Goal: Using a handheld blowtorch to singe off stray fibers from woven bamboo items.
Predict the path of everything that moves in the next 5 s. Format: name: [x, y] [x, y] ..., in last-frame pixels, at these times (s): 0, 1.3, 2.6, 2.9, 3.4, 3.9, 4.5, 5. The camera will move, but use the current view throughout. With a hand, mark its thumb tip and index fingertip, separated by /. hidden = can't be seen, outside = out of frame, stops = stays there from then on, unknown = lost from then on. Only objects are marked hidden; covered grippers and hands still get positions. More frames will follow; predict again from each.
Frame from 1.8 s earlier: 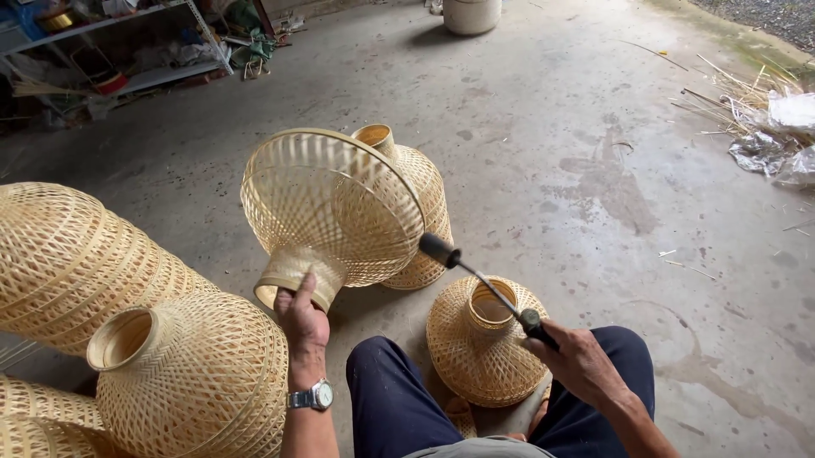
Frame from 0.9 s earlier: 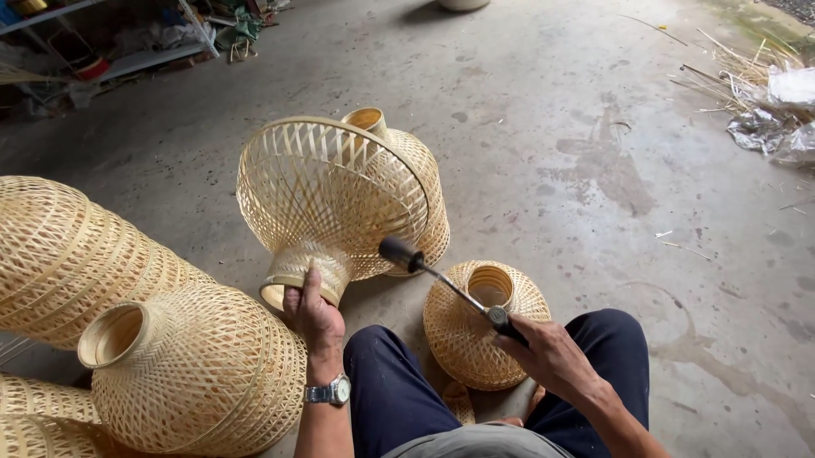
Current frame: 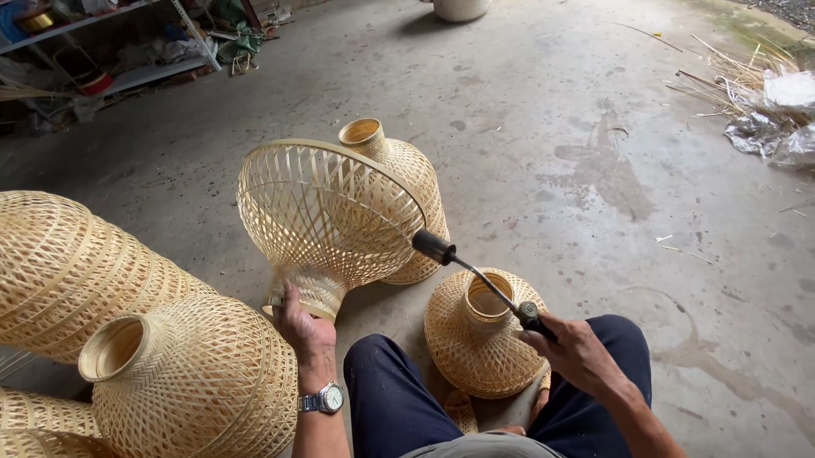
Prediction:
woven bamboo lampshade: [329, 221] [329, 206] [329, 204] [326, 197] [333, 189] [348, 191] [358, 204] [368, 210]
handheld gas blowtorch: [497, 290] [506, 270] [525, 244] [496, 272] [490, 261] [503, 239] [502, 191] [504, 178]
left hand: [284, 283]/[283, 275] [322, 283]/[320, 276] [329, 295]/[328, 289] [339, 287]/[336, 278] [350, 281]/[356, 277] [356, 295]/[360, 277] [355, 303]/[355, 288] [360, 305]/[361, 287]
right hand: [523, 337]/[531, 338] [539, 314]/[542, 315] [552, 292]/[552, 297] [528, 321]/[540, 325] [528, 308]/[537, 306] [547, 286]/[546, 279] [547, 233]/[558, 225] [543, 221]/[567, 212]

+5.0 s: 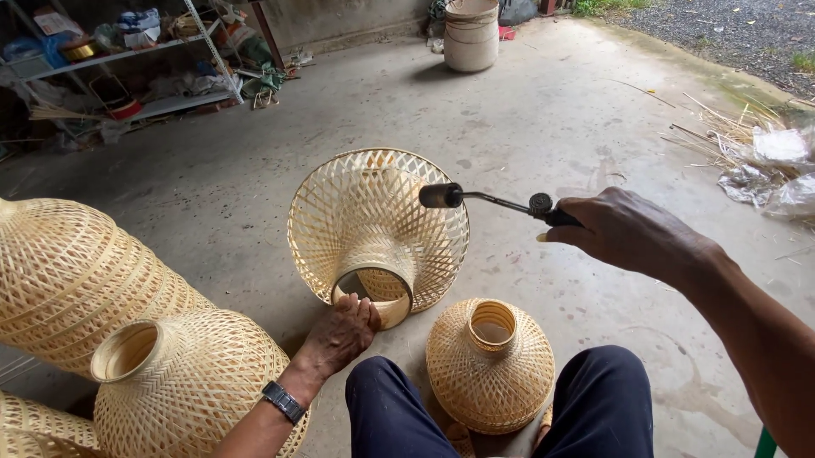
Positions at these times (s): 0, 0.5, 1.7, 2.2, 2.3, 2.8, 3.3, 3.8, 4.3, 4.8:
woven bamboo lampshade: [378, 233] [384, 236] [378, 232] [350, 226] [348, 236] [366, 298] [401, 322] [395, 301] [395, 302] [347, 260]
handheld gas blowtorch: [507, 204] [459, 194] [477, 246] [477, 293] [484, 294] [555, 289] [571, 230] [544, 227] [522, 226] [557, 307]
left hand: [366, 323]/[368, 306] [371, 323]/[369, 308] [364, 280]/[357, 279] [296, 290]/[310, 272] [306, 296]/[320, 280] [317, 285]/[333, 270] [321, 283]/[335, 271] [312, 275]/[326, 265] [303, 277]/[316, 268] [293, 313]/[306, 305]
right hand: [542, 242]/[564, 236] [496, 220]/[517, 210] [515, 281]/[529, 271] [524, 329]/[521, 312] [529, 328]/[530, 317] [597, 315]/[611, 325] [608, 266]/[620, 280] [579, 269]/[585, 276] [555, 269]/[567, 265] [601, 340]/[605, 326]

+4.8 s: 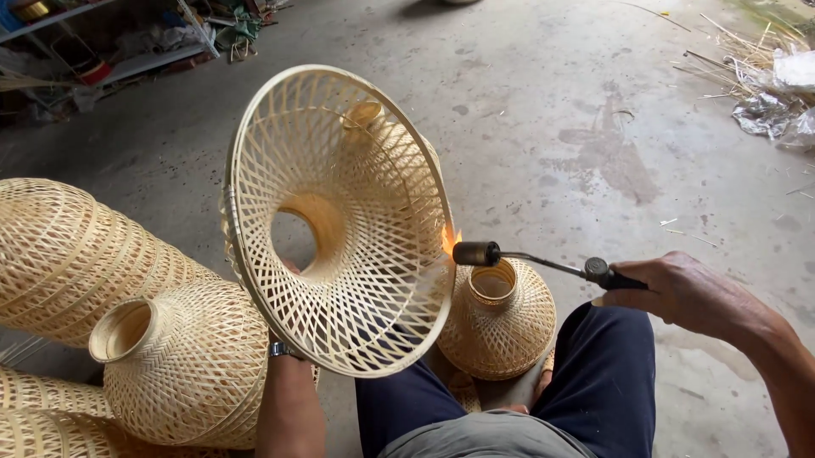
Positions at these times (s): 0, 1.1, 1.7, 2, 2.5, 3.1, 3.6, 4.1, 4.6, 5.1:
woven bamboo lampshade: [336, 224] [362, 222] [355, 233] [329, 219] [324, 224] [400, 304] [438, 296] [487, 309] [461, 279] [451, 260]
handheld gas blowtorch: [555, 265] [472, 241] [491, 268] [533, 268] [527, 291] [530, 176] [548, 169] [551, 184] [479, 233] [446, 253]
left hand: [285, 281]/[298, 271] [249, 282]/[262, 275] [246, 252]/[259, 248] [230, 259]/[257, 264] [234, 267]/[250, 263] [275, 296]/[300, 284] [321, 362]/[359, 334] [379, 328]/[400, 324] [348, 311]/[351, 292] [334, 297]/[328, 271]
right hand: [601, 298]/[605, 282] [518, 283]/[522, 266] [536, 292]/[546, 279] [586, 300]/[587, 285] [582, 315]/[581, 301] [540, 235]/[552, 233] [558, 236]/[572, 236] [574, 242]/[593, 238] [517, 283]/[534, 279] [488, 302]/[501, 297]

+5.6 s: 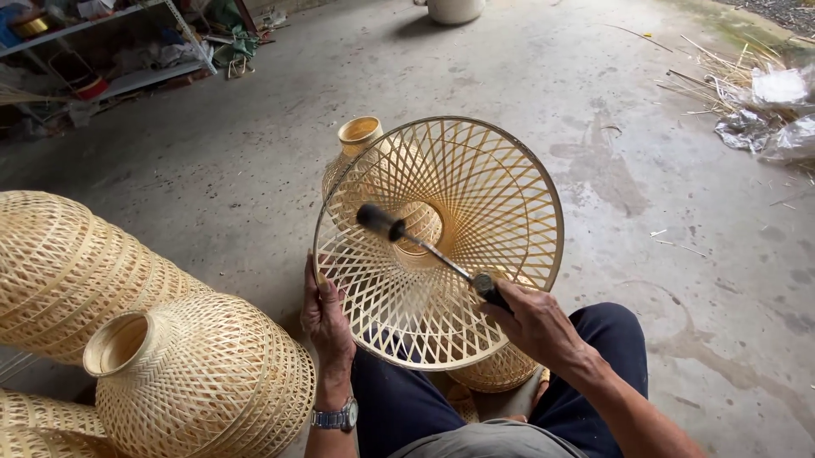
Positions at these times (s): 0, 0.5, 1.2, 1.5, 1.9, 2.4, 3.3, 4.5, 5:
woven bamboo lampshade: [436, 242] [389, 211] [414, 179] [454, 190] [474, 191] [438, 194] [439, 211] [421, 211] [435, 222]
handheld gas blowtorch: [446, 260] [532, 278] [488, 312] [485, 312] [461, 312] [455, 286] [466, 225] [506, 269] [494, 240]
left hand: [325, 283]/[312, 257] [294, 280]/[280, 253] [269, 277]/[244, 256] [283, 276]/[268, 252] [300, 276]/[283, 253] [302, 278]/[291, 259] [311, 284]/[308, 264] [318, 291]/[303, 270] [329, 293]/[317, 273]
right hand: [485, 306]/[492, 287] [562, 331]/[580, 325] [531, 369]/[538, 361] [530, 370]/[530, 367] [513, 364]/[523, 367] [501, 338]/[498, 325] [498, 287]/[505, 278] [529, 327]/[543, 327] [523, 294]/[535, 284]

